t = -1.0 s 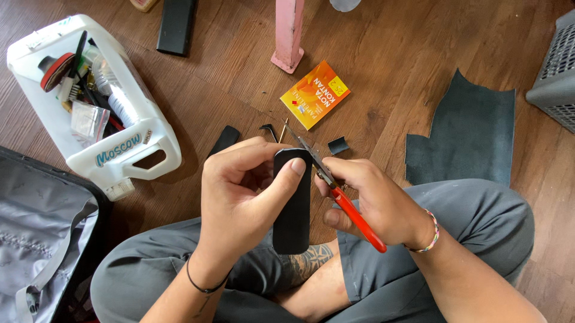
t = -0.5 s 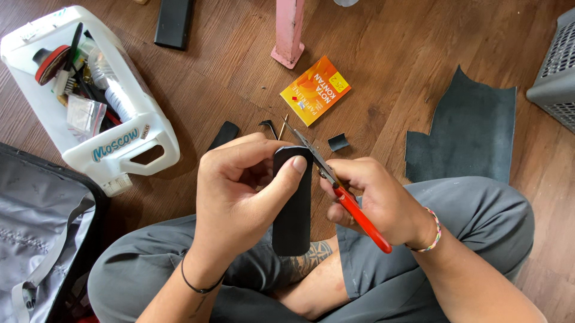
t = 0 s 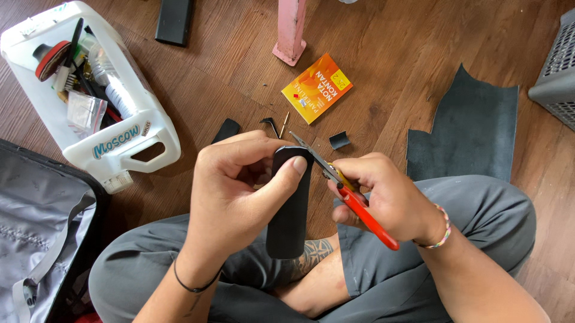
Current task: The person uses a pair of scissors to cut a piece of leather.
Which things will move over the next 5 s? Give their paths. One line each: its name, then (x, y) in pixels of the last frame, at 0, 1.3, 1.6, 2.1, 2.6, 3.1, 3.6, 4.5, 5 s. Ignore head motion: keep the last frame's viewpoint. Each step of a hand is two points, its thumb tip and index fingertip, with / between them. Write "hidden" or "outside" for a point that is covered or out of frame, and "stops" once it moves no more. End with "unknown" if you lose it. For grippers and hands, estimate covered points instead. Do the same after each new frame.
red and yellow scissors: (345, 190) (344, 202) (350, 173) (376, 183) (399, 142) (422, 256) (420, 249) (409, 243) (453, 266)
rounded black leather strip: (289, 204) (262, 229) (253, 223) (315, 223) (294, 196) (305, 244) (320, 268) (315, 275) (308, 267)
left hand: (301, 158)/(304, 167) (293, 184)/(237, 199) (290, 187)/(242, 200) (339, 214)/(333, 200) (342, 161)/(343, 186) (366, 195)/(360, 198) (394, 212)/(388, 222) (401, 221)/(389, 224) (409, 239)/(384, 233)
right hand: (330, 217)/(349, 200) (328, 238)/(371, 207) (341, 199)/(347, 194) (347, 198)/(354, 204) (352, 165)/(370, 191) (419, 313)/(372, 241) (408, 297)/(376, 244) (385, 274)/(414, 252) outside/(400, 259)

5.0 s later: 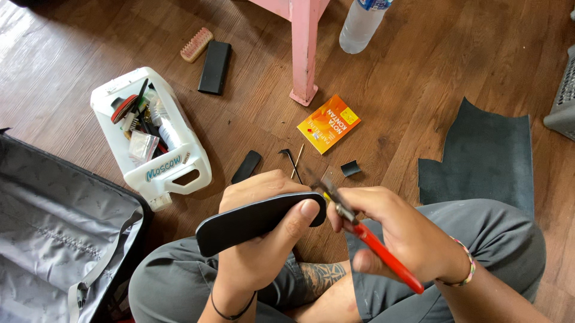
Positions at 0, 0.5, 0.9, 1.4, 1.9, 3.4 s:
red and yellow scissors: (358, 228) (353, 234) (352, 237) (352, 236) (353, 237) (347, 241)
rounded black leather strip: (260, 221) (257, 219) (251, 223) (247, 222) (245, 219) (250, 219)
left hand: (313, 199)/(318, 208) (314, 205)/(317, 221) (312, 208)/(308, 228) (308, 211)/(273, 243) (308, 221)/(276, 242) (310, 224)/(269, 243)
right hand: (360, 263)/(342, 236) (351, 271)/(345, 240) (345, 273)/(356, 244) (343, 278)/(371, 242) (357, 278)/(350, 246) (348, 290)/(348, 241)

